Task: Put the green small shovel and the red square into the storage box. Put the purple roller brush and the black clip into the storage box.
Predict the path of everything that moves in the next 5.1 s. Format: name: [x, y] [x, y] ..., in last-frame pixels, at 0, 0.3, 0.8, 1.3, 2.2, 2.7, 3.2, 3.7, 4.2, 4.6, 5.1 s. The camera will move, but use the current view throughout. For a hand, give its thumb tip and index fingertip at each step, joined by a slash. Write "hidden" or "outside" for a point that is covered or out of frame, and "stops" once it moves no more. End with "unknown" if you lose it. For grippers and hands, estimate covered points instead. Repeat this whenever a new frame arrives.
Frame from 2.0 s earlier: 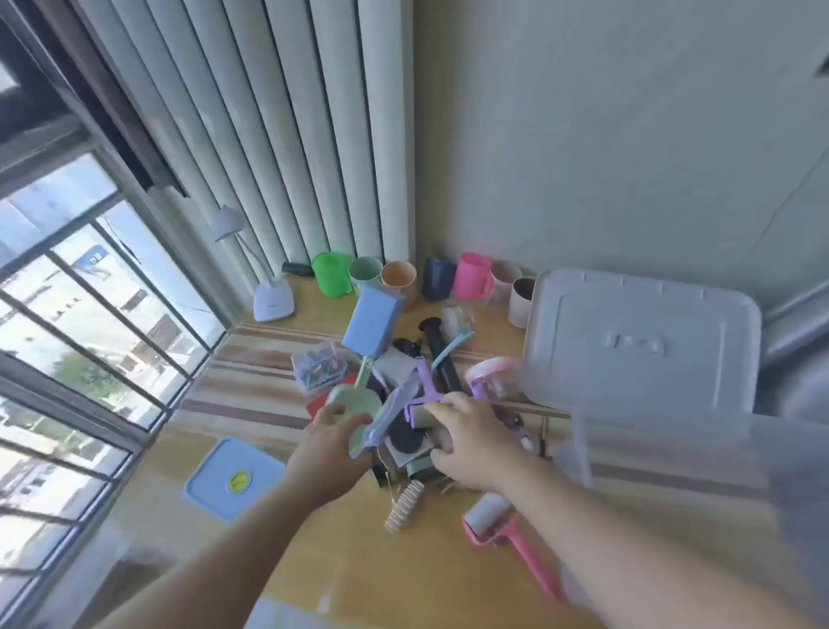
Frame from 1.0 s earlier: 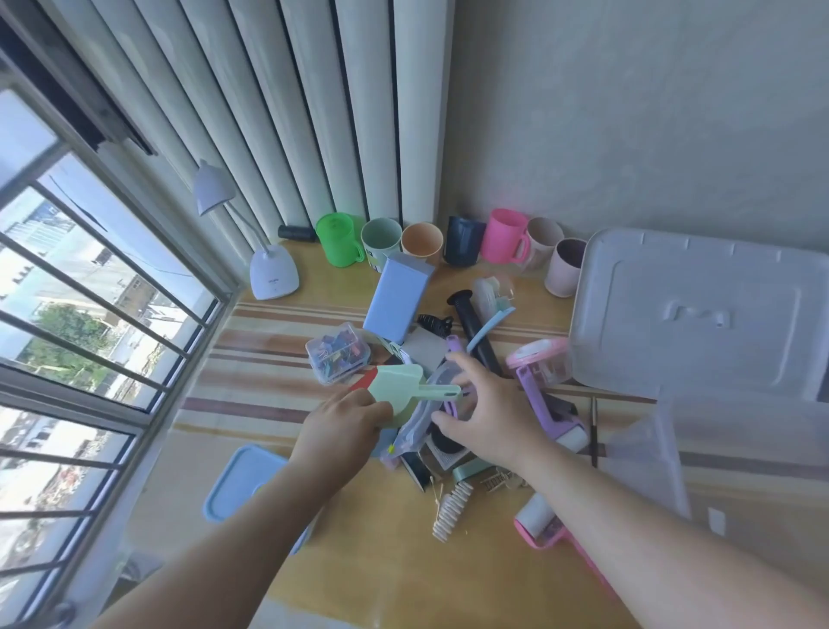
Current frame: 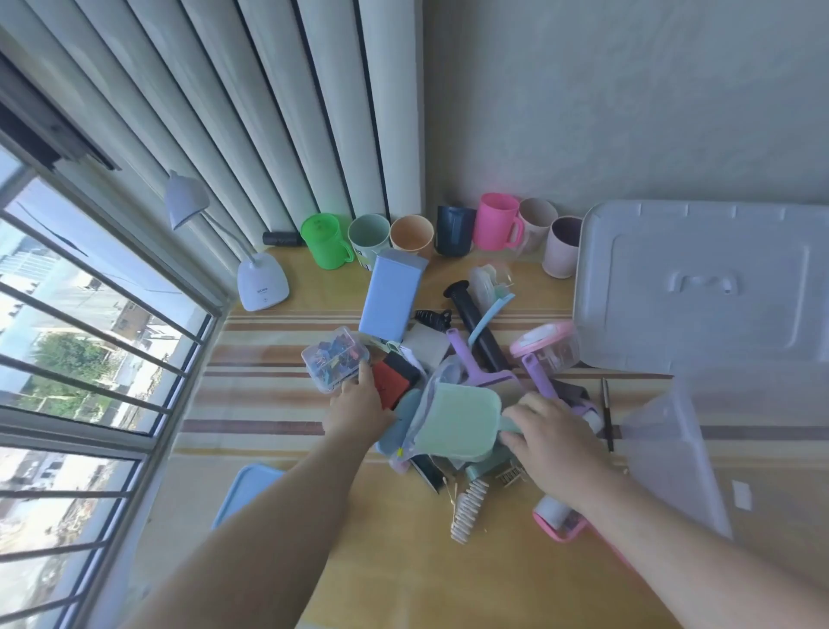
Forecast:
small mint green shovel: [460, 421] [481, 435] [728, 406] [729, 547] [732, 540] stops
red cube box with black top: [391, 379] [353, 420] [679, 402] outside [707, 433] stops
purple lint roller with brown core: [484, 374] [484, 374] [484, 374] [484, 374] [484, 374] [484, 374] [484, 374] [489, 407] [486, 411] [481, 420] [683, 384]
purple lint roller with white roll: [557, 396] [557, 396] [557, 396] [557, 396] [557, 396] [557, 396] [557, 396] [557, 396] [561, 413] [574, 450] outside
black hair claw clip: [570, 393] [570, 393] [570, 393] [570, 393] [570, 393] [570, 393] [570, 393] [570, 393] [594, 401] [616, 409] [652, 421]
left hand: [385, 416]/[363, 357] [356, 461]/[330, 424] [684, 468]/[614, 372] outside/[827, 439] outside [627, 451]/[602, 423] [430, 465]/[415, 419] [445, 411]/[449, 347] [476, 441]/[458, 437] [473, 454]/[449, 454] [714, 441]/[664, 437]
right hand: [502, 429]/[504, 419] [521, 446]/[523, 432] [820, 443]/[806, 408] [794, 572]/[769, 537] [716, 456]/[696, 399] [752, 443]/[744, 399] [489, 422]/[479, 373] [503, 433]/[484, 382] [550, 419]/[556, 403] [558, 427]/[563, 420] [802, 468]/[810, 466]

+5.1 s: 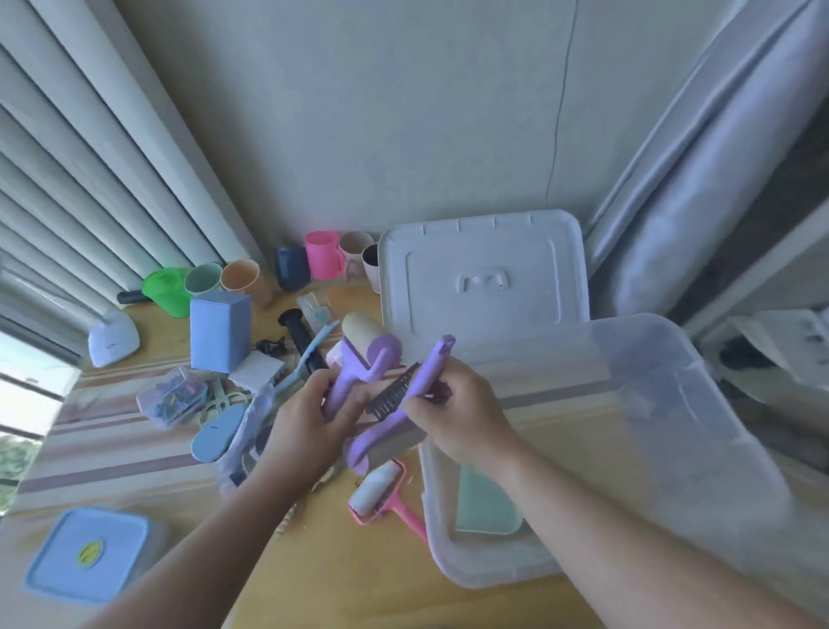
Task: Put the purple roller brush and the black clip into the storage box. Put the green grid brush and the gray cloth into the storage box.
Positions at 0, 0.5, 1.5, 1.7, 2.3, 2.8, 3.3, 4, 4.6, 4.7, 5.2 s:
purple lint roller with brown core: [360, 358] [551, 387] [565, 391] [571, 389] [596, 411] stops
purple lint roller with white roll: [396, 423] [638, 454] [609, 492] stops
black hair claw clip: [392, 396] [554, 432] [567, 436] [579, 450] [516, 448] [543, 456] [572, 467] [555, 473] stops
green grid brush: [305, 459] [305, 459] [305, 459] [305, 459] [305, 459] [305, 459] [305, 459] [305, 459] [305, 459] [305, 459] [296, 419]
gray-blue cloth: [249, 433] [249, 433] [249, 433] [249, 433] [249, 433] [249, 433] [249, 433] [249, 433] [249, 433] [246, 426] [222, 376]
left hand: [361, 394]/[343, 401] [550, 440]/[548, 430] [567, 444]/[561, 422] [578, 450]/[569, 425] [517, 456]/[527, 438] [529, 472]/[535, 449] [496, 523]/[517, 464] [502, 435]/[517, 420] [231, 470]/[222, 442] [237, 462]/[230, 445] [200, 402]/[193, 402]
right hand: [414, 402]/[420, 400] [616, 413]/[629, 429] [588, 390]/[596, 372] [588, 427]/[570, 424] [615, 428]/[631, 432] [568, 478]/[541, 427] [599, 467]/[586, 457] [536, 431]/[527, 409] [300, 454]/[291, 422] [303, 457]/[294, 432] [299, 419]/[292, 412]

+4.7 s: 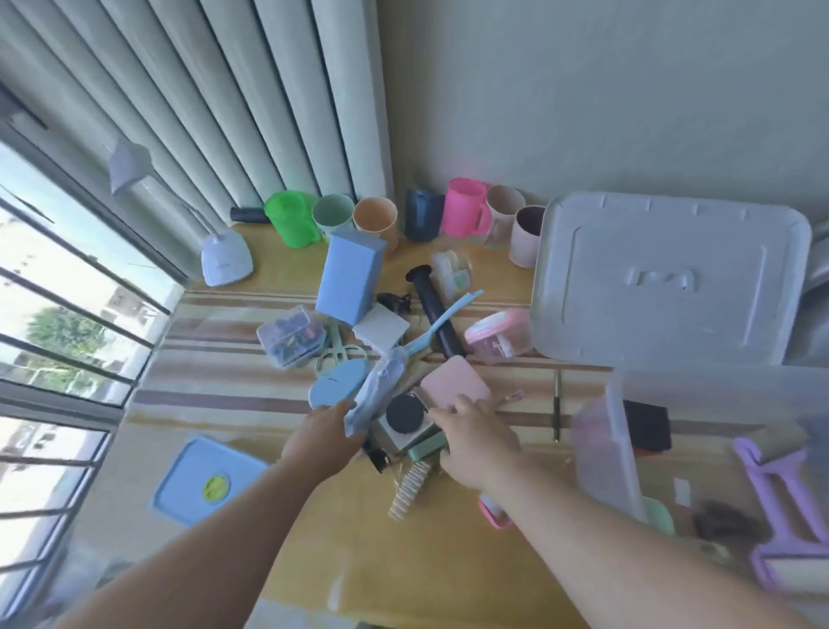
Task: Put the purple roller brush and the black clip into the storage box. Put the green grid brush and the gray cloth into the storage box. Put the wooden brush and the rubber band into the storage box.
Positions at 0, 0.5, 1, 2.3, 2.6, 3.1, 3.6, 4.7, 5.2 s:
green grid brush: [427, 446] [447, 403] [632, 435] [633, 547] stops
gray-blue cloth: [374, 390] [390, 344] [638, 377] [769, 504] [771, 531] [649, 478] [673, 481] stops
cream toothed hair claw: [409, 489] [409, 489] [409, 489] [409, 489] [409, 489] [409, 489] [409, 489] [417, 420] [767, 543]
tan loop-shaped hair clip: [458, 461] [458, 461] [458, 461] [458, 461] [458, 461] [458, 461] hidden [512, 432] [760, 536]
left hand: [364, 429]/[351, 405] [359, 367]/[356, 367] [622, 446]/[603, 431] [713, 545]/[750, 554] [722, 542]/[753, 555] [715, 570]/[720, 555] [591, 480]/[598, 460] [426, 436]/[419, 410] [761, 551]/[751, 513]
right hand: [446, 445]/[433, 412] [463, 408]/[457, 400] [667, 459]/[706, 453] [794, 534]/[757, 469] [768, 543]/[720, 486] [703, 515]/[659, 456] [702, 476]/[695, 481] [496, 451]/[501, 403] [750, 564]/[766, 541]

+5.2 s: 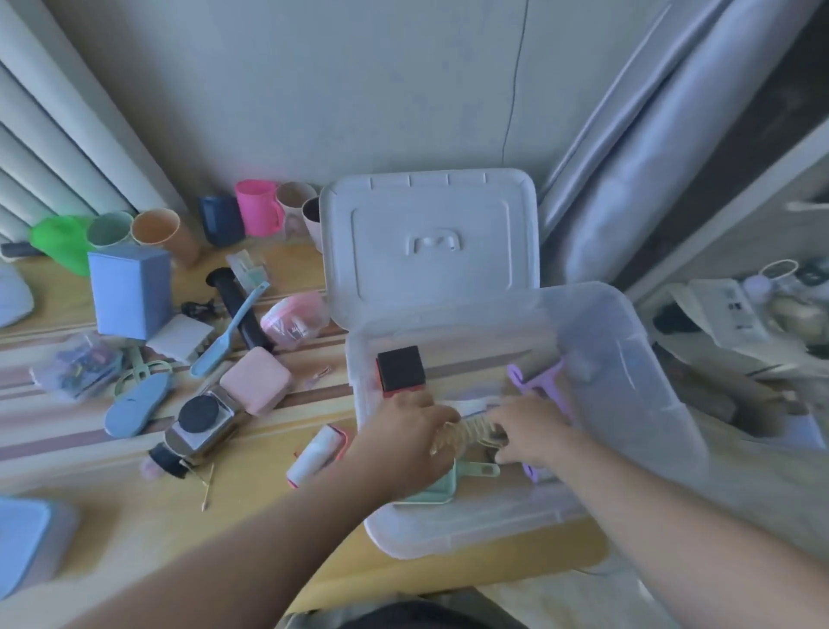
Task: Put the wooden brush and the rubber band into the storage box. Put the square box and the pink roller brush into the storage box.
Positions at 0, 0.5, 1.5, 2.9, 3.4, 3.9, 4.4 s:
cream toothed hair claw: [461, 434] [480, 432] hidden hidden hidden [458, 375] [458, 375]
square jar with white label: [194, 432] [194, 432] [194, 432] [252, 387] [372, 358] [471, 451] [434, 472]
round black tin: [199, 414] [199, 414] [199, 414] [326, 335] [412, 379] [403, 374] [403, 374]
left hand: [453, 442]/[457, 415] [461, 428]/[469, 415] [363, 379]/[370, 358] [239, 438]/[229, 359] [366, 409]/[347, 329] [442, 478]/[450, 417] [392, 422]/[392, 403]
right hand: [498, 459]/[509, 437] [506, 445]/[484, 413] [444, 350]/[434, 332] [298, 349]/[302, 306] [400, 398]/[402, 367] [513, 485]/[466, 408] [458, 500]/[434, 431]

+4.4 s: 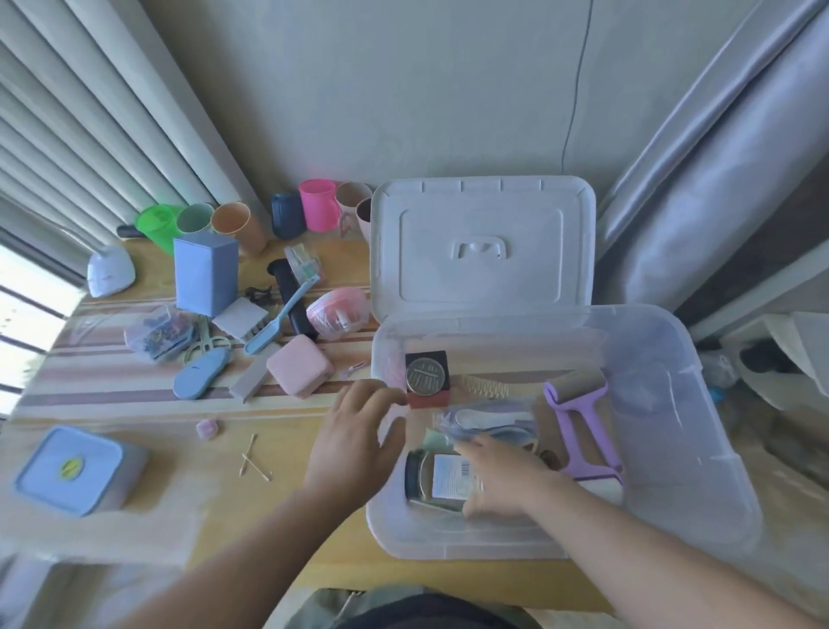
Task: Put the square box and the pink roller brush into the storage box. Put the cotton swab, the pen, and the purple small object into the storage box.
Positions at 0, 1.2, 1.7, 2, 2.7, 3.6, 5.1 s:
pink lint roller: hidden [314, 404] [459, 341] [522, 418] [467, 429] [498, 446] [498, 446]
black pen: [358, 362] [358, 362] [358, 362] [358, 362] [358, 362] [358, 362] [324, 428]
small purple object: hidden [348, 464] [348, 464] [348, 464] hidden [344, 467] [352, 483]
left hand: [401, 422]/[403, 404] [272, 415]/[297, 398] [381, 403]/[390, 378] [475, 485]/[484, 445] [402, 392]/[415, 385] [303, 410]/[322, 398] [333, 422]/[330, 422]
right hand: [464, 511]/[452, 438] [284, 443]/[283, 384] [465, 374]/[465, 368] [541, 453]/[555, 455] [475, 417]/[472, 402] [354, 480]/[341, 461] [342, 488]/[344, 481]

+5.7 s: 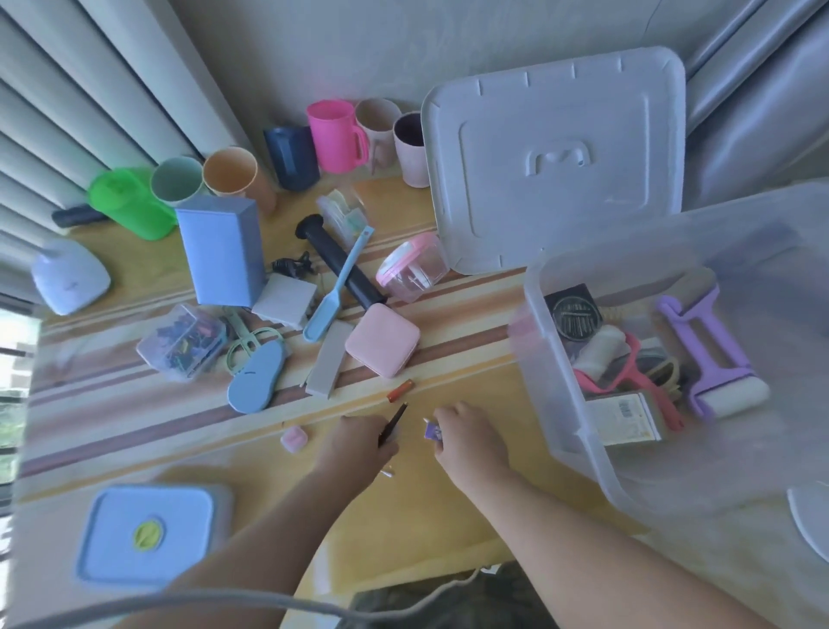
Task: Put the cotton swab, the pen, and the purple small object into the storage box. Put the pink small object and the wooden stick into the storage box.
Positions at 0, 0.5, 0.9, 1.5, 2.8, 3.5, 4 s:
black pen: [392, 424] [382, 441] [383, 443] [700, 366] [702, 427] stops
small purple object: [433, 431] [431, 444] [430, 445] [724, 385] hidden hidden hidden
cotton swab: [427, 421] [428, 427] [418, 436] hidden hidden hidden hidden
left hand: [390, 440]/[379, 448] [385, 452]/[372, 465] [393, 457]/[379, 471] [739, 387]/[689, 401] [704, 384]/[705, 362] [372, 499]/[374, 437] [348, 492]/[362, 480]
right hand: [439, 440]/[440, 427] [448, 444]/[439, 433] [446, 457]/[445, 452] [766, 411]/[758, 407] [729, 378]/[690, 332] [411, 419]/[396, 400] [433, 412]/[401, 400]

